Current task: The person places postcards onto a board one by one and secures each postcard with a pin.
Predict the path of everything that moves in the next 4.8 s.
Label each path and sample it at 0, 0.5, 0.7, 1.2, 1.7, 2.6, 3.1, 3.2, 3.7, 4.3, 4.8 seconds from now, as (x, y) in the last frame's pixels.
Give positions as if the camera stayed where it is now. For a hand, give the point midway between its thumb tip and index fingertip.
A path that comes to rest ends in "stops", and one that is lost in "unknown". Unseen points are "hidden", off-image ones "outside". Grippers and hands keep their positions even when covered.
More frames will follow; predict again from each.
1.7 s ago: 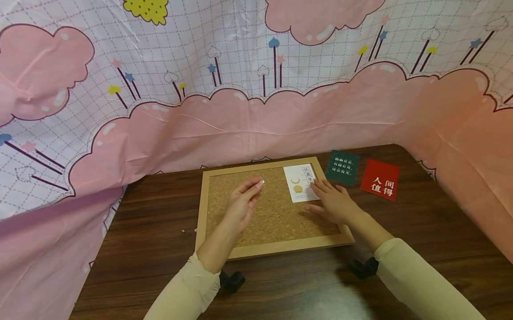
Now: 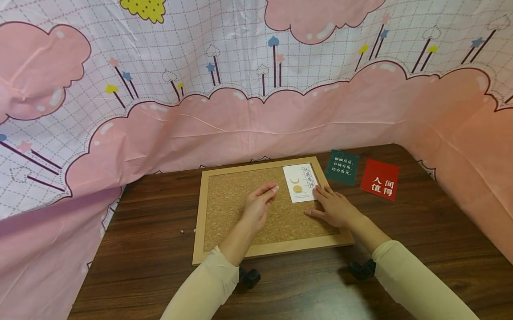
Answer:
small pearl-headed push pin: (277, 187) (284, 190) (286, 191) (291, 193) (293, 195) stops
left hand: (281, 185) (288, 188) (290, 189) (295, 191) (297, 193) (301, 196) stops

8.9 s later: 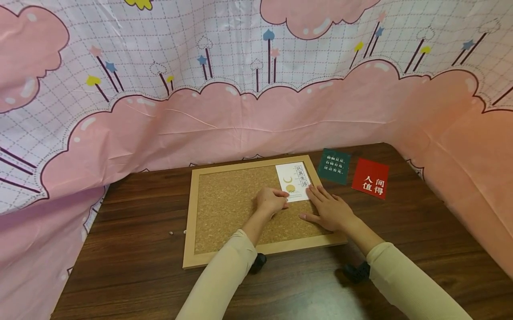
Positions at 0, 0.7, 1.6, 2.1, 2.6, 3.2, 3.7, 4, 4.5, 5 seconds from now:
left hand: (290, 199) (290, 198) (290, 198) (291, 198) (290, 196) (281, 186) (276, 173) (270, 164) (266, 151) (256, 141)

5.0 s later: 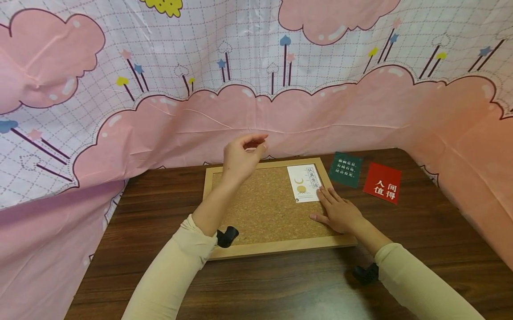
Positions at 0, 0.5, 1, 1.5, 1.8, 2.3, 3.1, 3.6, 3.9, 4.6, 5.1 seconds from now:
left hand: (270, 141) (254, 134) (224, 137) (205, 161) (201, 178) (204, 215) (213, 236) (214, 238) stops
right hand: (316, 202) (316, 202) (316, 202) (317, 202) (317, 202) (317, 202) (316, 202) (322, 199) (335, 194) (369, 178) (392, 170)

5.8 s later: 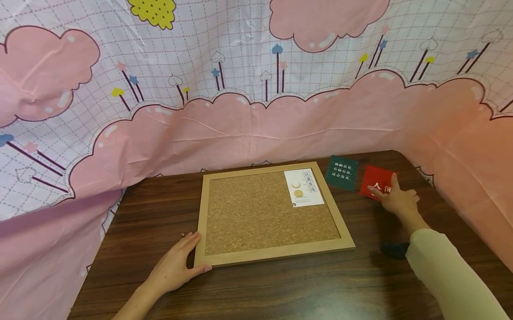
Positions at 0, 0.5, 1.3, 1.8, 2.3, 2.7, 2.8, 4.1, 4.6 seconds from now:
red postcard with white characters: (378, 185) (379, 185) (379, 184) (379, 185) (379, 186) (378, 184) (379, 184) (381, 181) (368, 171)
right hand: (385, 179) (380, 182) (380, 186) (381, 189) (384, 186) (384, 186) (383, 186) (380, 180) (369, 171)

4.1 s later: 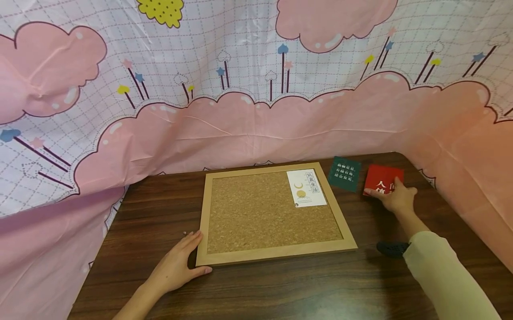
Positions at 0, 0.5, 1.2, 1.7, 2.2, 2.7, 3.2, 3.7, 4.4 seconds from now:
red postcard with white characters: (384, 182) (371, 172) (340, 162) (325, 164) (301, 178) (287, 181) (276, 186) (273, 189) (273, 190)
right hand: (383, 182) (372, 172) (343, 165) (328, 166) (306, 179) (292, 181) (281, 185) (276, 188) (276, 190)

